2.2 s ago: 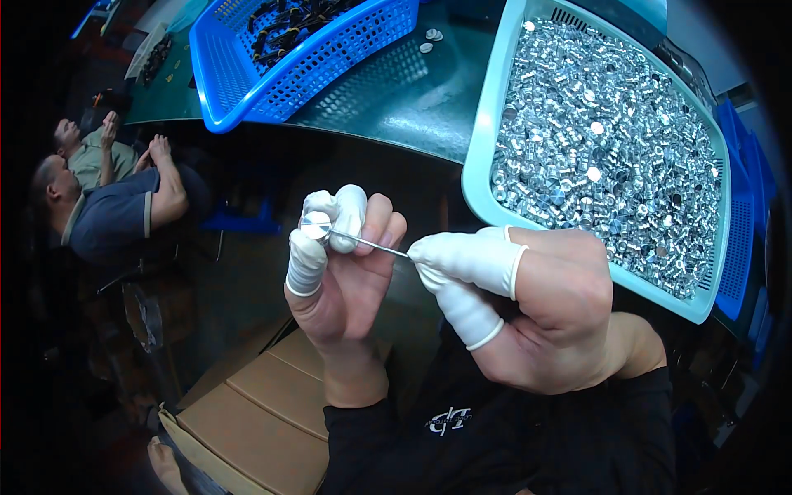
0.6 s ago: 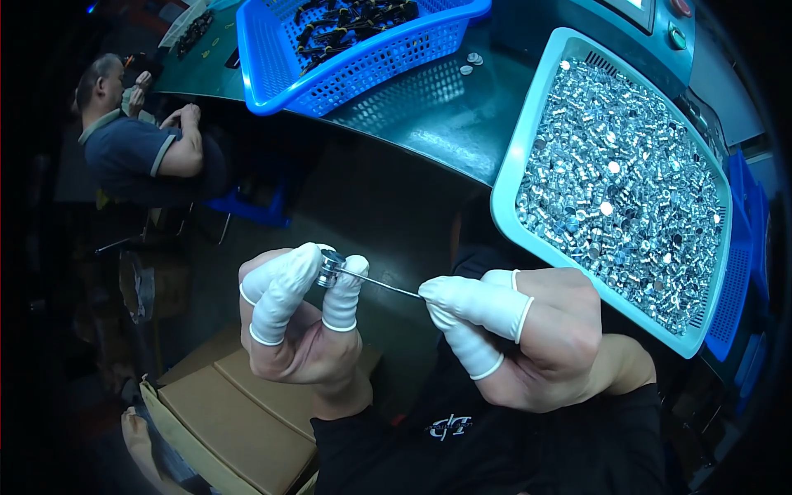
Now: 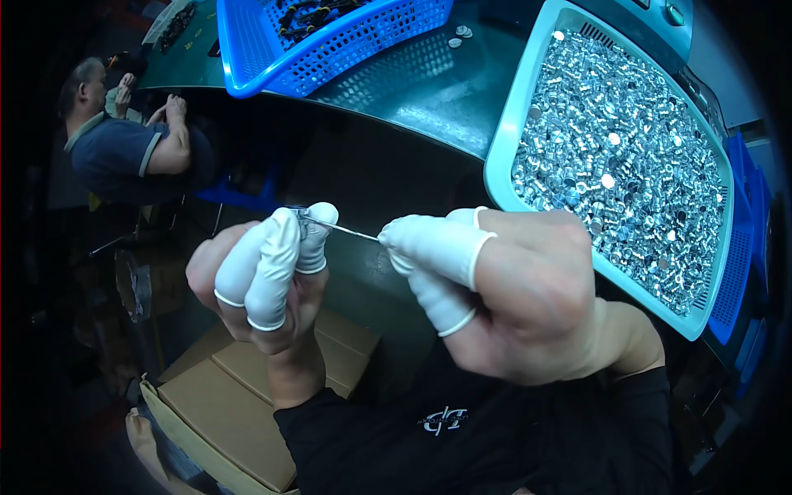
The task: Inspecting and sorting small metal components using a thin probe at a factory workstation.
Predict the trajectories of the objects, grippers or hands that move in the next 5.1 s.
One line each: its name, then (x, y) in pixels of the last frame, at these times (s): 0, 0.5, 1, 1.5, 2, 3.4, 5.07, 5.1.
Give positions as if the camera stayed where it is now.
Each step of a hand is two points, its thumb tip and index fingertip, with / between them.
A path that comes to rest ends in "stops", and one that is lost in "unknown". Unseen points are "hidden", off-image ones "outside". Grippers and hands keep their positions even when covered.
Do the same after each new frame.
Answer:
small silver cylindrical metal component: (301, 223) (312, 210) (309, 233) (232, 212) (254, 235) (281, 248) (325, 230) (322, 234)
thin metal probe: (349, 231) (372, 225) (366, 235) (352, 204) (311, 247) (322, 253) (353, 228) (351, 231)
left hand: (311, 230)/(281, 220) (298, 242)/(276, 157) (314, 265)/(325, 211) (200, 227)/(226, 176) (226, 249)/(259, 207) (275, 264)/(287, 222) (327, 233)/(331, 202) (325, 242)/(329, 210)
right hand: (429, 256)/(414, 238) (453, 253)/(430, 227) (433, 252)/(421, 239) (447, 243)/(407, 211) (384, 262)/(361, 244) (397, 285)/(368, 248) (389, 227)/(374, 215) (384, 232)/(370, 221)

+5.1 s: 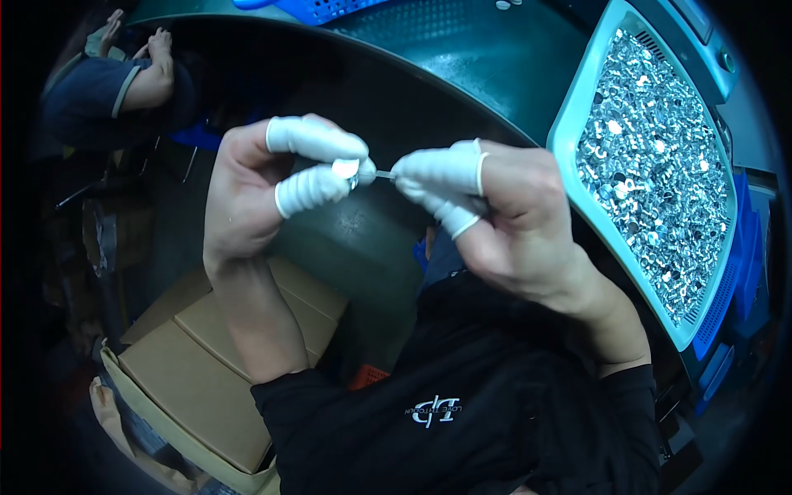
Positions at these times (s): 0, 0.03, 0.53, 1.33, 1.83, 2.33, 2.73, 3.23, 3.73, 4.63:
small silver cylindrical metal component: (348, 172) (344, 177) (210, 141) (252, 185) (276, 178) (284, 176) (320, 184) (330, 215) (361, 183) (286, 128)
thin metal probe: (384, 174) (381, 179) (399, 171) (328, 199) (335, 191) (339, 189) (351, 194) (362, 222) (387, 192) (462, 217)
left hand: (350, 175)/(361, 135) (347, 187)/(358, 145) (215, 169)/(227, 127) (209, 192)/(272, 135) (239, 186)/(291, 133) (259, 185)/(299, 143) (312, 197)/(329, 159) (339, 240)/(346, 189) (349, 194)/(354, 173) (250, 177)/(272, 47)
right hand: (431, 181)/(417, 162) (424, 187)/(411, 169) (462, 208)/(451, 176) (443, 258)/(423, 206) (443, 246)/(411, 199) (436, 239)/(409, 197) (427, 234)/(396, 195) (424, 224)/(382, 271) (455, 260)/(436, 197) (522, 259)/(506, 240)

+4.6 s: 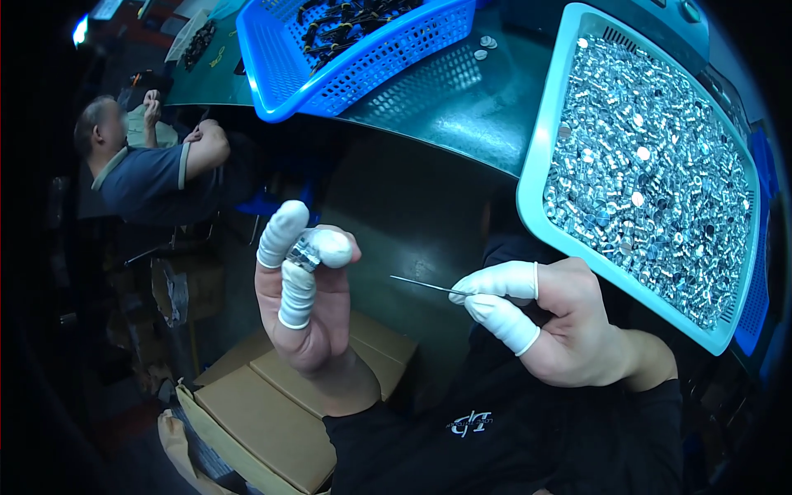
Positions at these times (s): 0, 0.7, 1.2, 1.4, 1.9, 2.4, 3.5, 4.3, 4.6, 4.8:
small silver cylindrical metal component: (304, 255) (338, 253) (380, 235) (395, 226) (419, 220) (437, 209) (438, 229) (393, 103) (447, 125) (469, 170)
thin metal probe: (427, 286) (438, 290) (458, 293) (465, 270) (465, 274) (466, 238) (467, 249) (588, 225) (575, 231) (569, 238)
left hand: (290, 285)/(285, 202) (322, 293)/(299, 204) (309, 244)/(378, 199) (317, 222)/(400, 206) (342, 198)/(431, 217) (438, 217)/(430, 195) (438, 238)/(433, 214) (418, 100)/(409, 97) (458, 133)/(442, 113) (487, 184)/(461, 149)
right hand: (477, 308)/(464, 296) (492, 306)/(489, 300) (519, 304)/(508, 289) (525, 294)/(511, 274) (529, 304)/(518, 277) (530, 280)/(514, 246) (522, 277)/(495, 252) (610, 272)/(609, 236) (605, 272)/(600, 242) (601, 277)/(593, 248)

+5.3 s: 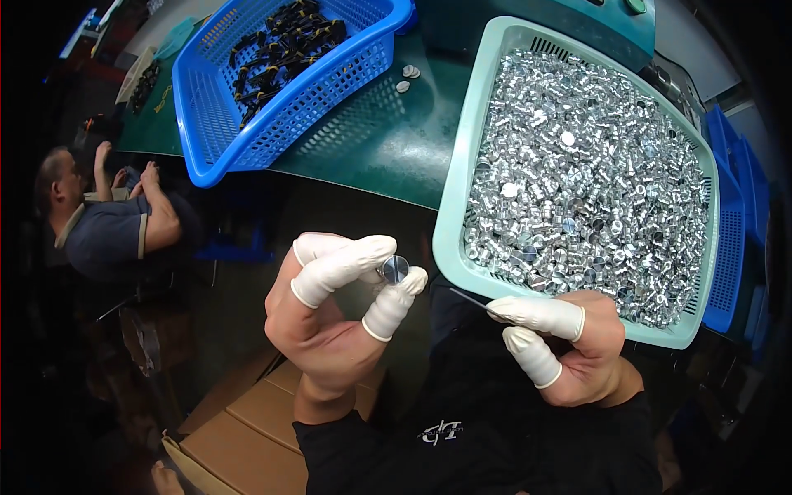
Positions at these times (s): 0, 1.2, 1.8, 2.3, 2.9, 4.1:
small silver cylindrical metal component: (394, 269) (409, 323) (445, 262) (434, 322) (445, 312) (720, 268)
thin metal probe: (473, 301) (460, 318) (654, 297) (704, 285) (705, 295) (724, 353)
left hand: (416, 283)/(386, 248) (444, 387)/(383, 293) (394, 275)/(456, 206) (403, 315)/(449, 313) (418, 301)/(459, 309) (716, 282)/(719, 269)
right hand: (509, 332)/(497, 304) (495, 352)/(487, 319) (602, 341)/(606, 305) (701, 297)/(708, 275) (698, 302)/(706, 281) (713, 364)/(714, 348)

